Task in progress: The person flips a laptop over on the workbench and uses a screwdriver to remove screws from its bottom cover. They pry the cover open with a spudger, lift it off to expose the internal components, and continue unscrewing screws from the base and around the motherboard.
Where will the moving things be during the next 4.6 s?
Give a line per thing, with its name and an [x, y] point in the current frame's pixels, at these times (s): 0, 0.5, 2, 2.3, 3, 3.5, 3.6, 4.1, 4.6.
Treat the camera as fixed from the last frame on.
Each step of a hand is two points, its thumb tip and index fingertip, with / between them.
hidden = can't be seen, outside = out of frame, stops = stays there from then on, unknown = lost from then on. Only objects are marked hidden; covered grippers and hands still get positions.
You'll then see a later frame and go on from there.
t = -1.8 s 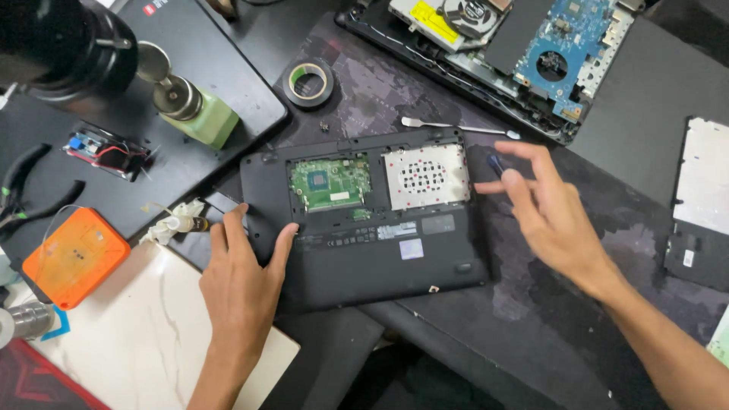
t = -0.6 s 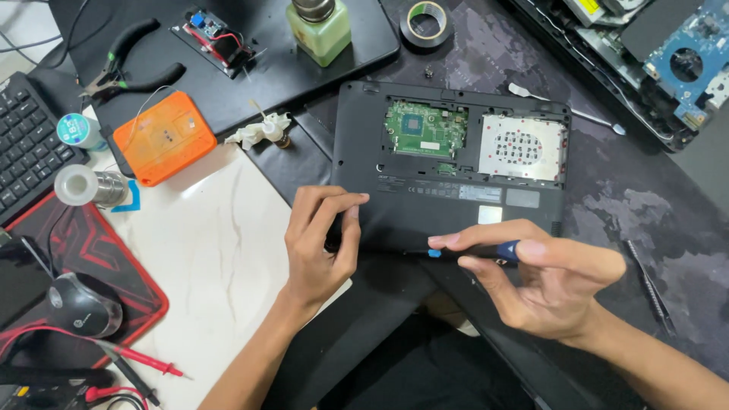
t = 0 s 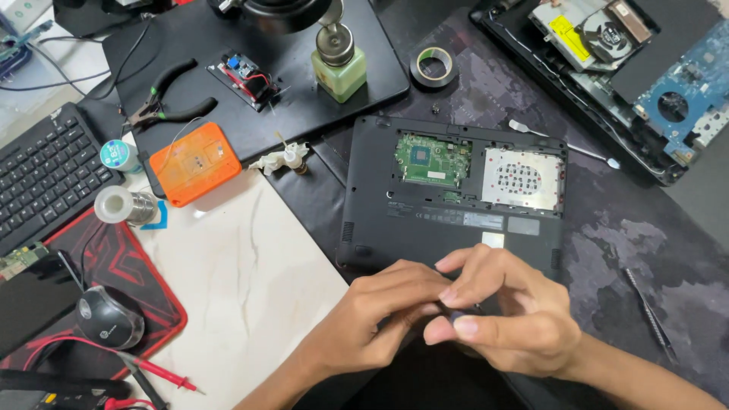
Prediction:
black and blue precision screwdriver: [453, 315] [455, 313] [449, 320] [451, 287] [451, 326] [449, 305] [449, 300] [447, 296] [473, 276]
left hand: [429, 313]/[451, 292] [428, 306]/[436, 293] [420, 305]/[416, 294] [416, 304]/[426, 244] [387, 284]/[401, 251] [440, 342]/[450, 287] [429, 300]/[438, 276] [423, 299]/[409, 269] [416, 280]/[413, 270]
right hand: [436, 341]/[460, 326] [428, 330]/[459, 322] [445, 338]/[462, 330] [436, 316]/[479, 293] [450, 349]/[460, 341] [449, 314]/[450, 301] [441, 341]/[458, 312] [444, 309]/[434, 297] [442, 296]/[418, 271]

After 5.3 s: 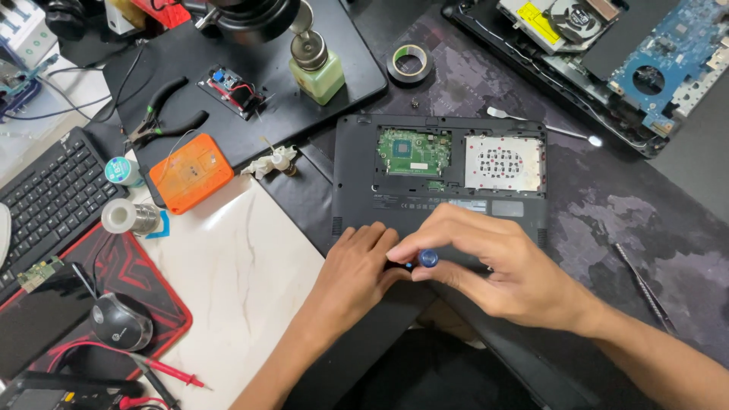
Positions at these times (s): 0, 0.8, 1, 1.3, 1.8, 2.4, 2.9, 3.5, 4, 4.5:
black and blue precision screwdriver: [419, 261] [670, 182] [670, 179] [675, 182] [636, 201] [549, 260] [578, 302] [578, 289] [570, 303] [561, 282]
left hand: [405, 275]/[392, 252] [465, 183]/[461, 174] [504, 207]/[503, 181] [435, 126]/[446, 115] [398, 98]/[409, 89] [509, 221]/[520, 212] [507, 284]/[550, 288] [526, 290]/[537, 281] [548, 317]/[535, 280] [524, 298]/[540, 284]
right hand: [424, 276]/[403, 255] [713, 188]/outside [711, 185]/outside [719, 187]/outside [666, 203]/[708, 172] [550, 284]/[575, 261] [556, 327]/[595, 316] [580, 312]/[607, 299] [559, 335]/[606, 319] [565, 304]/[589, 287]

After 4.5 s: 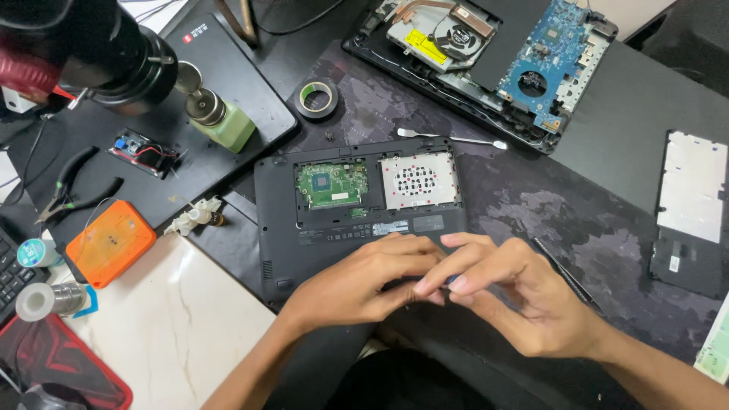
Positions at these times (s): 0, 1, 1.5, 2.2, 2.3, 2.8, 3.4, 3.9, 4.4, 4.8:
black laptop with open service bay: [363, 220] [363, 220] [363, 220] [369, 212] [369, 213] [380, 216] [390, 219] [379, 217] [388, 222] [391, 225]
black and blue precision screwdriver: [451, 284] [445, 287] [513, 219] [501, 147] [503, 162] [527, 176] [577, 180] [580, 182] [567, 176] [557, 172]
left hand: [428, 303]/[440, 287] [426, 315]/[420, 268] [350, 169]/[347, 165] [328, 159]/[306, 142] [323, 155]/[305, 142] [312, 157]/[286, 139] [317, 167]/[298, 132] [279, 190]/[279, 141] [269, 179]/[274, 132] [272, 176]/[274, 134]
right hand: [461, 302]/[469, 285] [458, 300]/[473, 271] [540, 212]/[605, 172] [499, 152]/[491, 126] [475, 163]/[473, 144] [489, 192]/[473, 166] [523, 193]/[512, 169] [527, 190]/[521, 160] [525, 165]/[515, 138] [517, 159]/[510, 130]

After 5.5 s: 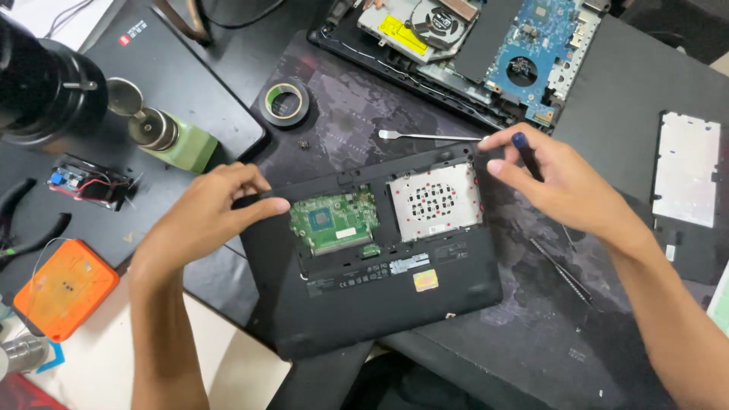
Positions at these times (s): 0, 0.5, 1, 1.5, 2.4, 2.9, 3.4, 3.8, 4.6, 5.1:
black laptop with open service bay: [372, 247] [388, 258] stops
black and blue precision screwdriver: [541, 182] [443, 145] [381, 144] [361, 136] [361, 136] [362, 137] [386, 109] [420, 77] [425, 80] [559, 107]
left hand: [283, 206]/[264, 196] [300, 217]/[279, 178] [344, 198]/[350, 163] [368, 159]/[385, 145] [363, 177]/[352, 148] [371, 177]/[363, 152] [330, 177]/[326, 168] [286, 142]/[280, 130] [306, 155]/[304, 131] [316, 147]/[296, 130]
right hand: [494, 173]/[487, 152] [454, 133]/[507, 75] [375, 154]/[410, 114] [354, 144]/[370, 120] [367, 138]/[364, 98] [360, 150]/[339, 110] [390, 100]/[384, 71] [429, 47]/[434, 20] [431, 58]/[432, 22] [522, 73]/[520, 37]

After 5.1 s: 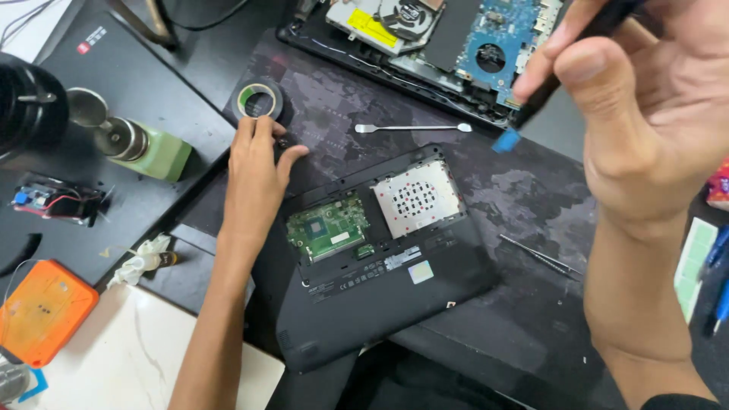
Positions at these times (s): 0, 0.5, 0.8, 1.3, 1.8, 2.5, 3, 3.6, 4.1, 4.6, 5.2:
black laptop with open service bay: [377, 257] [377, 257] [373, 252] [373, 253] [370, 250] [385, 246] [363, 239] [373, 250] stops
black and blue precision screwdriver: [544, 93] [510, 157] [522, 177] [522, 177] [522, 177] [522, 177] [522, 177] [522, 177] [383, 149] [235, 183] [186, 204]
left hand: [302, 145]/[280, 129] [324, 212]/[288, 179] [287, 230]/[244, 207] [282, 252]/[240, 209] [283, 267]/[230, 217] [262, 310]/[234, 238] [257, 262]/[232, 220] [238, 220]/[223, 244] [215, 225]/[222, 211] [220, 229]/[229, 211] [225, 227]/[231, 213]
right hand: [506, 60]/[503, 23] [509, 172]/[501, 134] [487, 192]/[480, 155] [448, 234]/[444, 198] [448, 233]/[452, 197] [479, 237]/[521, 200] [492, 216]/[508, 178] [513, 174]/[518, 145] [365, 166]/[365, 122] [234, 194]/[231, 159] [183, 214]/[169, 180]

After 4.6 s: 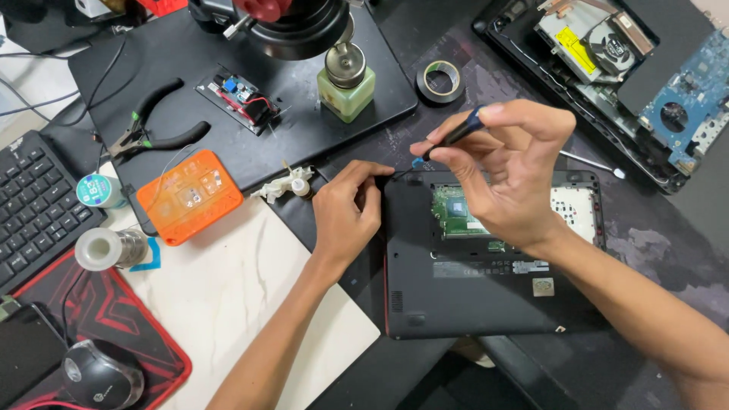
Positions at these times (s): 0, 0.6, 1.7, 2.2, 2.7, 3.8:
black and blue precision screwdriver: [442, 143] [413, 145] [423, 145] [434, 141] [425, 139] [445, 128]
left hand: [369, 183]/[386, 169] [377, 182]/[388, 172] [374, 184]/[387, 171] [377, 183]/[388, 170] [378, 186]/[388, 172] [389, 182]/[388, 172]
right hand: [442, 153]/[493, 119] [420, 153]/[447, 117] [426, 156]/[462, 123] [430, 155]/[449, 120] [434, 139]/[463, 105] [469, 117]/[509, 62]

